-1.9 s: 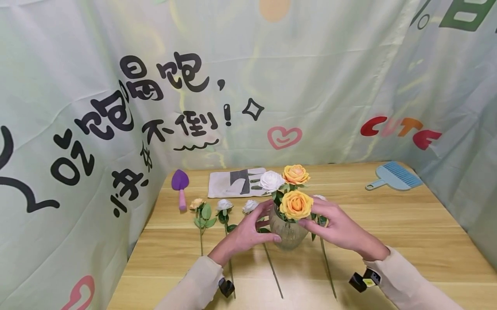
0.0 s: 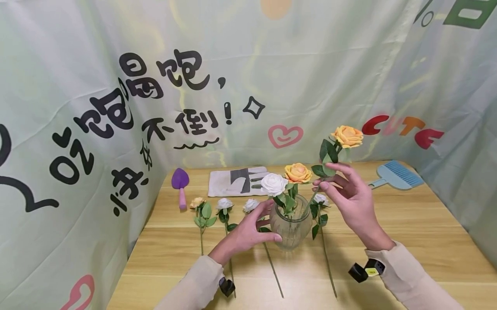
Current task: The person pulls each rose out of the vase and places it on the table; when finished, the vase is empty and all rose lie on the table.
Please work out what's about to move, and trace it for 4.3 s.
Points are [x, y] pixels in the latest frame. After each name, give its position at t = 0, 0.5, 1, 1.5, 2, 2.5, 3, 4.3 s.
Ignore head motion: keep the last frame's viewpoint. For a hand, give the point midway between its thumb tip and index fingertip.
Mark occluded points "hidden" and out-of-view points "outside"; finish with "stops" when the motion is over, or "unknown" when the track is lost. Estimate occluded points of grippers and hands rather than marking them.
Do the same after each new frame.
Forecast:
orange rose: [328, 165] [368, 147] [383, 164] [364, 206] [353, 227] [350, 230] [349, 232] [350, 238]
right hand: [329, 176] [365, 151] [387, 163] [367, 199] [354, 218] [350, 224] [349, 227] [361, 202]

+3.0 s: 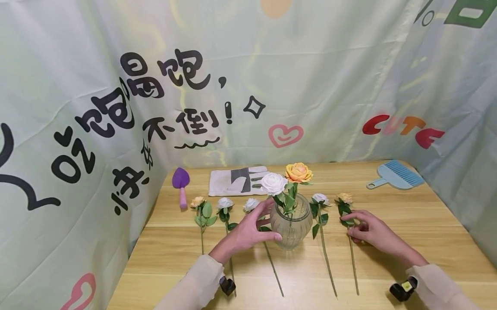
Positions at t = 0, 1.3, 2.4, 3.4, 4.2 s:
orange rose: [295, 188] [295, 188] [296, 187] [304, 180] [308, 174]
right hand: [349, 226] [362, 201] [305, 197] [305, 181] [307, 173]

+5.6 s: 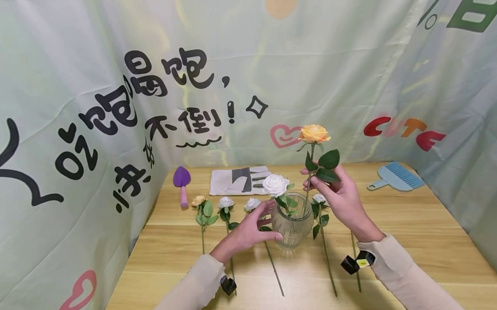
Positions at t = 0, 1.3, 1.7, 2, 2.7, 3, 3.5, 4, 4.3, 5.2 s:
orange rose: [311, 170] [326, 155] [375, 133] [391, 145] [409, 186] [404, 218] [390, 233] [387, 235] [388, 235] [391, 231]
right hand: [317, 170] [324, 168] [364, 145] [386, 151] [408, 196] [403, 216] [391, 230] [390, 230] [396, 228] [364, 189]

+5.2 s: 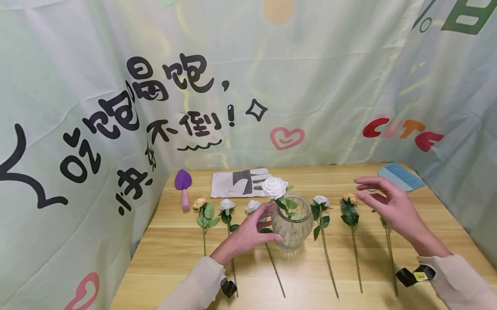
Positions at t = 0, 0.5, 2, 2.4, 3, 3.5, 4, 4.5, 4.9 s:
white rose: [281, 200] [281, 200] [292, 188] [295, 188] [295, 182] [297, 183] [298, 177] [299, 175] [348, 144]
right hand: [363, 189] [315, 197] [297, 193] [299, 191] [299, 191] [300, 195] [301, 190] [304, 189] [341, 159]

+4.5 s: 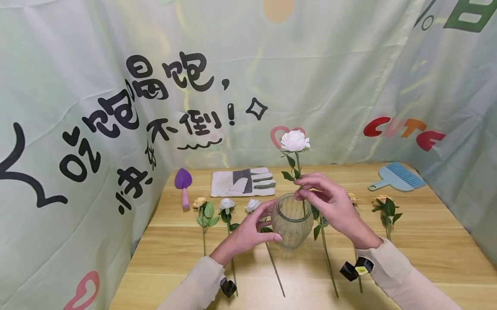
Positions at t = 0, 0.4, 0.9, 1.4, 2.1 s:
white rose: [299, 174] [349, 143] [419, 138] [449, 175] [431, 231]
right hand: [304, 189] [341, 159] [413, 153] [447, 183] [429, 231]

